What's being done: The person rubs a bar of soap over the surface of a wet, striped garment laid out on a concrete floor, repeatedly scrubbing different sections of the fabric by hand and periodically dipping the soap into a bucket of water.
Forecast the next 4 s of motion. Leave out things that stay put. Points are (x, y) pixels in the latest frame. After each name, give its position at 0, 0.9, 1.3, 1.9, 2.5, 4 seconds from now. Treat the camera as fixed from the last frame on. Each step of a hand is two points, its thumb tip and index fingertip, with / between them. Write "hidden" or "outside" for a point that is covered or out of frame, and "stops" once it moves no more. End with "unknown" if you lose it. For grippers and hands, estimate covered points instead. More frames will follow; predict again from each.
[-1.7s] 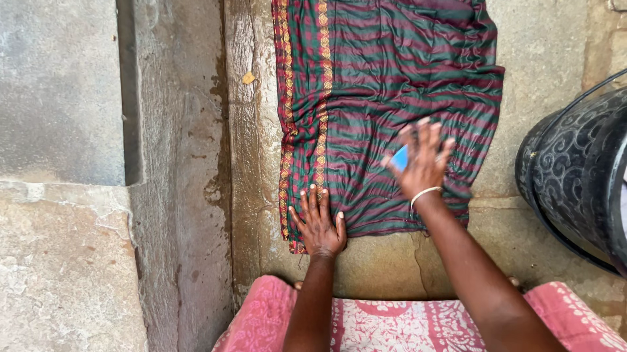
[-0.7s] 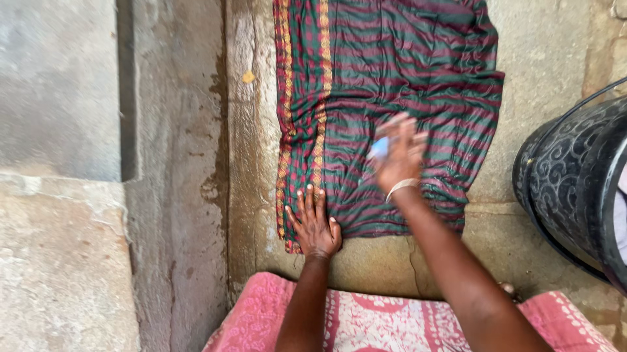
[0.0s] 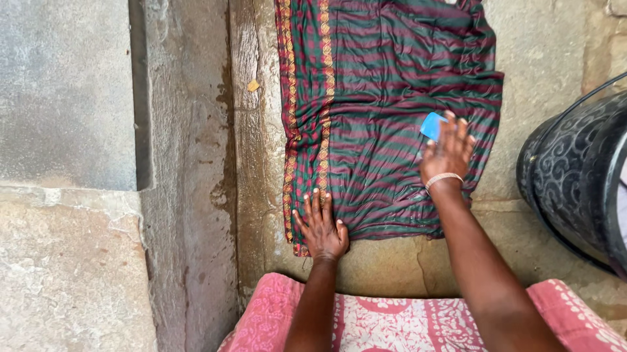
blue soap bar: (436, 128) (472, 124) (401, 226) (416, 191) (477, 188) (428, 147)
left hand: (338, 223)/(325, 193) (338, 221)/(324, 192) (338, 221)/(324, 192) (398, 236)/(383, 201) (380, 216)/(359, 190) (336, 208)/(315, 190)
right hand: (428, 143)/(441, 119) (459, 127)/(465, 117) (397, 236)/(392, 226) (410, 189)/(410, 180) (462, 163)/(475, 162) (356, 190)/(381, 159)

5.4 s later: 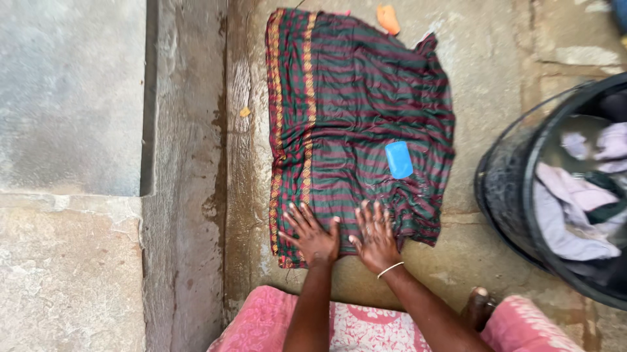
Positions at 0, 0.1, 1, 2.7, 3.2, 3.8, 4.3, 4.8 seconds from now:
small printed plastic tub: hidden hidden outside outside outside outside (419, 294) (370, 229)
left hand: (334, 217)/(300, 204) (359, 237)/(333, 213) outside outside outside (445, 192)/(449, 176) (377, 173)/(372, 192) (372, 264)/(361, 255)
right hand: (350, 235)/(357, 207) (357, 244)/(356, 216) (618, 230)/outside outside outside outside (423, 313)/(411, 288) (392, 255)/(387, 242)

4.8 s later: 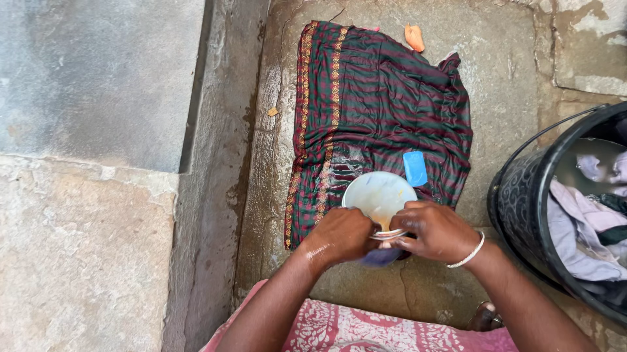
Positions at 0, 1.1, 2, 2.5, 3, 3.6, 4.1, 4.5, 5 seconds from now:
blue soap bar: (415, 168) (415, 168) (424, 152) (379, 201) (339, 229) (331, 234) (331, 195) (330, 209) (361, 176)
small printed plastic tub: (380, 215) (269, 165) stops
left hand: (380, 246)/(370, 239) (281, 191)/(278, 186) (375, 208)/(357, 178) (358, 232)/(319, 211) (352, 256)/(303, 219) (349, 263)/(302, 221) (347, 270)/(301, 225) stops
right hand: (399, 240)/(395, 228) (356, 222)/(363, 187) (420, 165)/(419, 141) (367, 199)/(386, 195) (343, 231)/(326, 226) (333, 237)/(319, 213) (327, 207)/(323, 181) (331, 209)/(329, 186) (357, 185)/(356, 161)

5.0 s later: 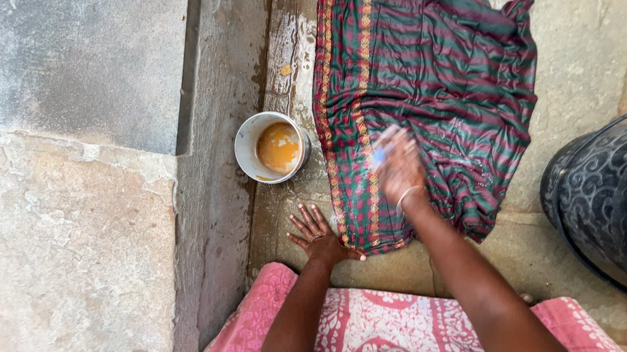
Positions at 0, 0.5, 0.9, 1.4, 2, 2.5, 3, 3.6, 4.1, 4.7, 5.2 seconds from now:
blue soap bar: (382, 156) (396, 159) (389, 212) (397, 190) (421, 205) (436, 182) (431, 182) (406, 220) (417, 162) stops
green and maroon striped garment: (423, 115) (423, 115) (423, 115) (423, 115) (423, 115) (423, 115) (426, 104) (431, 146) (441, 148) (434, 139) (434, 139)
left hand: (363, 258)/(309, 207) (365, 254)/(311, 204) (372, 257)/(350, 198) (409, 251)/(395, 201) (407, 245)/(388, 196) (403, 240)/(407, 201) (419, 199)/(410, 191) (425, 260)/(414, 248) (411, 236)/(407, 226) (367, 215)/(345, 187) (369, 212)/(346, 186)
right hand: (375, 166)/(376, 138) (386, 160)/(396, 130) (380, 222)/(386, 193) (393, 206)/(394, 176) (414, 215)/(419, 185) (440, 154)/(443, 159) (432, 189)/(443, 165) (419, 218)/(411, 204) (403, 195)/(410, 158) (377, 201)/(379, 176) (382, 207)/(388, 176)

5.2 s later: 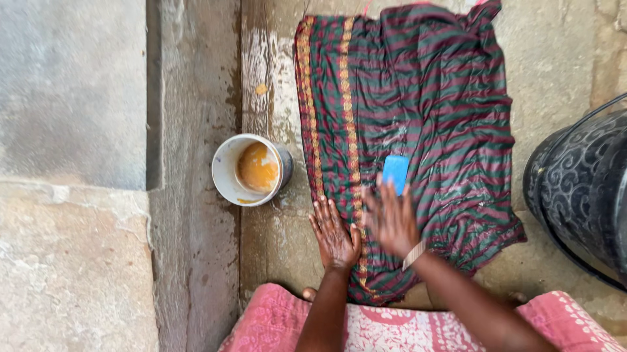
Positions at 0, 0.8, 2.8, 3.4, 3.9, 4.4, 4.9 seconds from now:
blue soap bar: (395, 175) (395, 175) (344, 174) (339, 177) (338, 175) (331, 172) (350, 172)
left hand: (352, 224)/(327, 200) (349, 220)/(320, 200) (342, 220)/(310, 203) (376, 189)/(361, 164) (372, 183)/(354, 162) (349, 163)/(331, 144) (361, 177)/(339, 158)
right hand: (364, 218)/(366, 187) (346, 213)/(346, 187) (334, 164)/(337, 134) (393, 189)/(416, 153) (394, 191)/(413, 158) (426, 206)/(458, 174) (425, 205)/(455, 174)

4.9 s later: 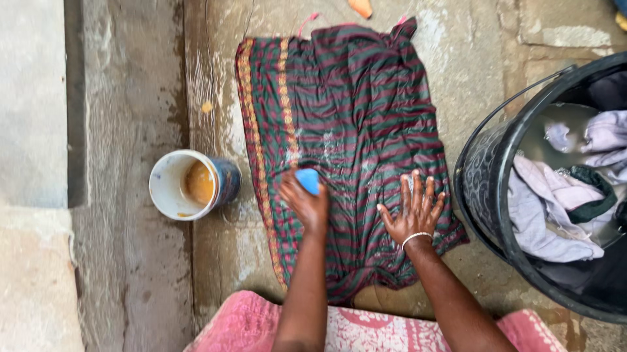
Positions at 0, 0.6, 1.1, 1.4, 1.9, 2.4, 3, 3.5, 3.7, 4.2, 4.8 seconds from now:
blue soap bar: (308, 181) (367, 170) (367, 171) (362, 180) (366, 170) (372, 167) (373, 159) (342, 176) (359, 156) (358, 170) (453, 148)
green and maroon striped garment: (348, 161) (348, 161) (348, 161) (348, 161) (360, 161) (368, 160) (364, 156) stops
black patterned laundry bucket: (554, 184) (571, 193) (621, 150) (597, 126) stops
left hand: (319, 185)/(295, 169) (378, 178)/(378, 155) (375, 177)/(368, 152) (387, 178)/(389, 155) (382, 179)/(369, 150) (432, 198)/(435, 174) (334, 181)/(299, 161) (328, 181)/(298, 162) (323, 181)/(299, 162) stops
right hand: (380, 208)/(405, 177) (418, 165)/(431, 150) (483, 138)/(499, 114) (468, 151)/(478, 140) (463, 181)/(475, 174) (465, 178)/(482, 174) (368, 170)/(366, 156) (352, 175)/(346, 167) (359, 175)/(362, 143) (363, 176)/(369, 148) (442, 151)/(459, 134)

